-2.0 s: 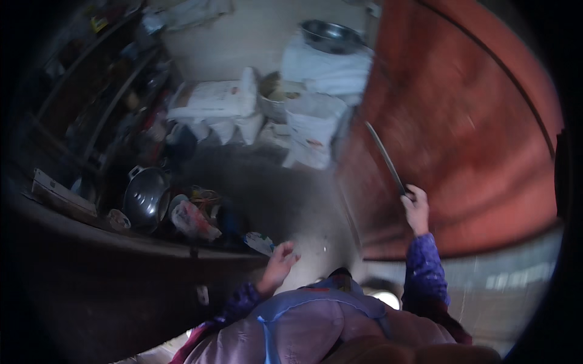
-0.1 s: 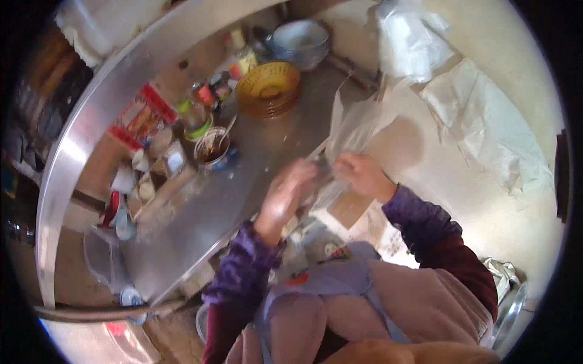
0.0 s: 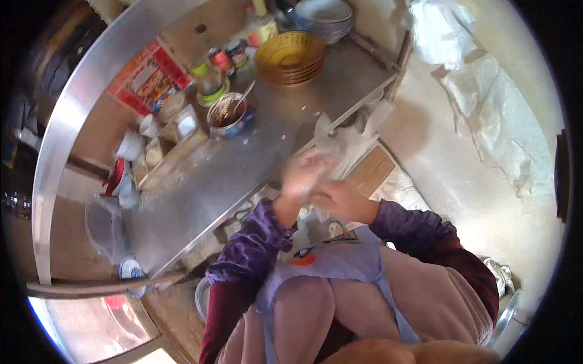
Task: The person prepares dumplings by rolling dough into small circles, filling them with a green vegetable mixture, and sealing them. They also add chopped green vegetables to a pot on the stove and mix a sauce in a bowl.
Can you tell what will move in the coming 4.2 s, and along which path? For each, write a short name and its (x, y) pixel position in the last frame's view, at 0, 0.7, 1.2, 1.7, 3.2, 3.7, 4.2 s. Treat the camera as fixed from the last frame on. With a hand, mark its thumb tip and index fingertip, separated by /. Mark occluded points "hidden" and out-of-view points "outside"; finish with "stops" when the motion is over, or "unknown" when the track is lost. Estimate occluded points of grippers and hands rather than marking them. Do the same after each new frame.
clear plastic liner bag: (348, 146) (212, 228) (199, 193) (253, 114) (173, 223) (156, 223) (166, 219)
yellow patterned bowl: (289, 54) (289, 54) (289, 54) (289, 54) (180, 213) (161, 218) (168, 213)
left hand: (321, 156)/(326, 153) (191, 225)/(196, 221) (234, 199)/(230, 197) (196, 104)/(194, 106) (153, 248)/(154, 243) (145, 232)/(140, 226) (172, 238)/(169, 227)
right hand: (317, 198)/(318, 194) (239, 218)/(239, 212) (234, 209)/(241, 197) (326, 113)/(318, 104) (189, 184)/(194, 185) (152, 129)/(157, 131) (153, 143)/(156, 138)

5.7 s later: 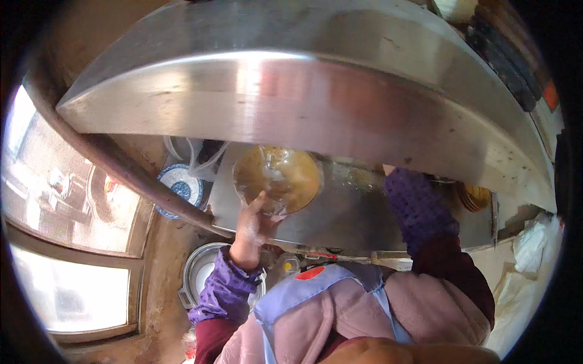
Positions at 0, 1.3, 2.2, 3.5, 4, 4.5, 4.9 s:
clear plastic liner bag: (276, 180) (340, 197) (371, 210) (375, 210) (375, 207) stops
yellow patterned bowl: (276, 179) (336, 194) (365, 207) (367, 208) (366, 204) stops
left hand: (263, 193)/(269, 185) (313, 206)/(313, 195) (342, 207)/(346, 200) stops
right hand: (378, 123)/(375, 118) (395, 154)/(396, 148) (415, 148)/(416, 143) (427, 164)/(426, 157) (419, 165)/(421, 158) (441, 162)/(436, 165) (429, 165)/(430, 165)

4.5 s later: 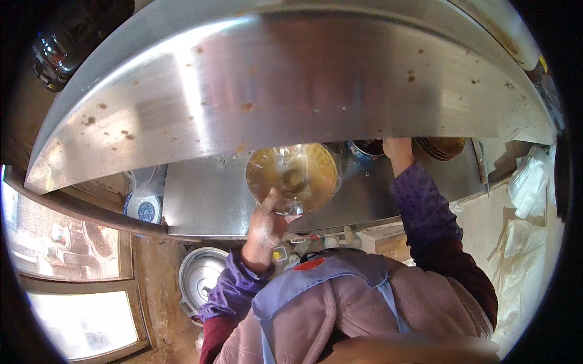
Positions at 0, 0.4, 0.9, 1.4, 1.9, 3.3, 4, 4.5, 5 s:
clear plastic liner bag: (293, 180) (292, 182) (292, 181) (287, 187) (279, 190) (244, 194) stops
yellow patterned bowl: (292, 177) (291, 179) (291, 178) (286, 185) (277, 187) (241, 192) stops
small clear seasoning packet: hidden hidden hidden hidden hidden (227, 128) (310, 167) (308, 169) (227, 138)
left hand: (273, 190)/(280, 182) (272, 190)/(280, 182) (272, 190)/(280, 179) (266, 195)/(275, 187) (260, 201)/(268, 194) (210, 191)/(197, 178) (292, 188)/(319, 182) (291, 189)/(315, 186) (241, 231)/(248, 223)
right hand: (385, 113)/(381, 118) (370, 121)/(371, 120) (385, 116)/(382, 121) (352, 87)/(352, 85) (345, 84)/(344, 81) (234, 112)/(241, 108) (287, 160)/(286, 156) (285, 160)/(287, 157) (232, 121)/(232, 120)

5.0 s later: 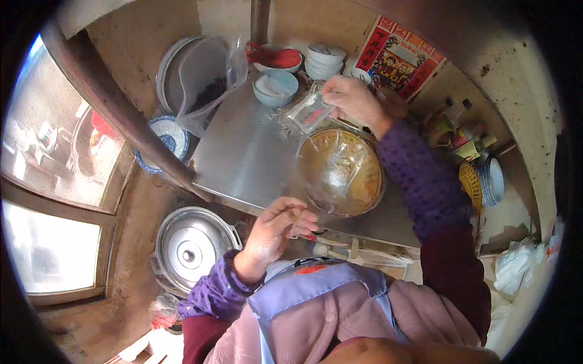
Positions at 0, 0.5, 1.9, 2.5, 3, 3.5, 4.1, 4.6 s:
clear plastic liner bag: (337, 173) (344, 173) (406, 207) (404, 205) (395, 200) (392, 195) stops
yellow patterned bowl: (339, 172) (346, 172) (410, 207) (407, 205) (398, 199) (394, 194) stops
metal chili sauce spoon: hidden hidden (422, 178) (421, 202) (440, 178) (440, 178) hidden hidden
glass cruet with green lid: hidden hidden (436, 141) (436, 141) (439, 137) (441, 132) (442, 167) (448, 168)
left hand: (296, 211)/(304, 205) (318, 197)/(318, 187) (377, 202)/(378, 199) (376, 196)/(377, 197) (362, 199)/(366, 196) (363, 194)/(366, 189) stops
right hand: (325, 98)/(324, 97) (390, 131)/(391, 132) (435, 180)/(429, 179) (442, 216)/(438, 211) (446, 143)/(448, 138) (461, 127)/(458, 134) (442, 180)/(452, 168) (449, 180)/(460, 170)

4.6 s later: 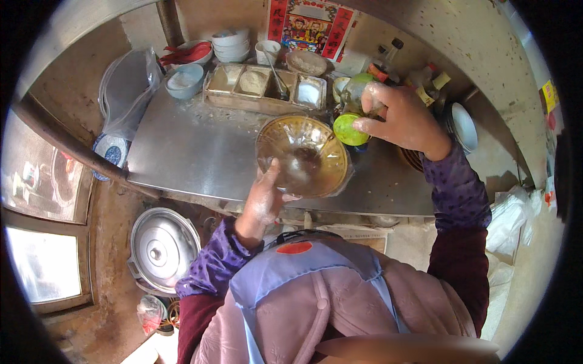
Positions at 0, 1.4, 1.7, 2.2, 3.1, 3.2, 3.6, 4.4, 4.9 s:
clear plastic liner bag: (302, 157) (181, 304) outside outside (57, 309) (50, 298) (32, 245) (40, 169) (60, 140)
yellow patterned bowl: (302, 157) (181, 303) outside outside (57, 309) (50, 298) (31, 246) (40, 169) (60, 141)
left hand: (274, 161)/(280, 154) (179, 324)/(180, 307) outside outside (60, 319)/(61, 313) (53, 307)/(54, 302) (32, 255)/(34, 251) (38, 177)/(41, 175) (58, 147)/(60, 145)
right hand: (362, 124)/(375, 110) (391, 106)/(382, 104) (177, 336)/(184, 337) outside (73, 306)/(73, 304) (61, 284)/(60, 283) (66, 240)/(67, 239) (66, 162)/(67, 162) (84, 129)/(85, 129)

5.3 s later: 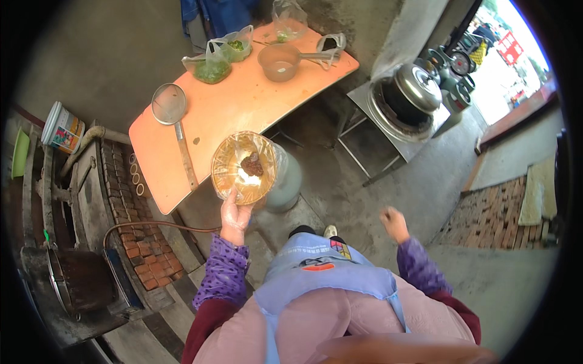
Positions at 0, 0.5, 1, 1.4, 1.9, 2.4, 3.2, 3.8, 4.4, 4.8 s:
clear plastic liner bag: (246, 168) (258, 118) (262, 95) (253, 77) (257, 74) (277, 77) stops
yellow patterned bowl: (244, 168) (256, 118) (264, 93) (253, 77) (258, 73) (278, 76) stops
clear plastic water scoop: (281, 62) (280, 63) (200, 107) (193, 109) stops
blue-gray gas cylinder: (284, 182) (284, 182) (284, 182) (284, 182) (284, 182) (284, 182) (284, 182) (275, 183) (263, 199) (234, 215)
handful of chopped scallions: hidden hidden hidden hidden hidden (246, 52) (284, 77) (278, 74) stops
left hand: (235, 189)/(240, 180) (253, 142)/(255, 139) (263, 111)/(262, 110) (255, 98)/(254, 101) (261, 95)/(261, 98) (280, 98)/(278, 102) (273, 214)/(274, 213) (289, 173)/(291, 170) (283, 203)/(283, 203) (229, 224)/(230, 224)
right hand: (382, 217)/(383, 216) (312, 65)/(309, 60) (217, 90)/(215, 92) (235, 53)/(235, 54) (241, 71)/(237, 64) (242, 47)/(240, 50) (282, 68)/(280, 69) (265, 153)/(250, 156) (246, 187)/(244, 187) (243, 191)/(230, 192)

